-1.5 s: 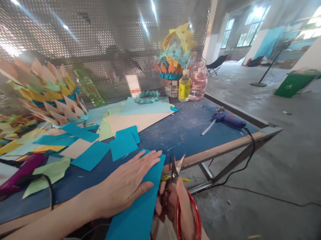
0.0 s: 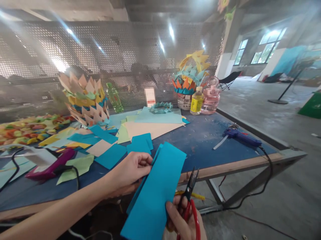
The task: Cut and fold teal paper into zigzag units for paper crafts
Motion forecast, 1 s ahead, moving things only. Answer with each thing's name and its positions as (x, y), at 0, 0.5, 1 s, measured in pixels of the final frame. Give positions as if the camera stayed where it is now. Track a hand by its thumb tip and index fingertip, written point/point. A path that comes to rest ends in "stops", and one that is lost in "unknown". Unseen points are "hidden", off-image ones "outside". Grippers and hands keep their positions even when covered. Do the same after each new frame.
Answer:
teal paper strip: (142, 185) (141, 156) (122, 144)
left hand: (158, 167)/(155, 170) (144, 140)/(136, 144) (124, 131)/(120, 134)

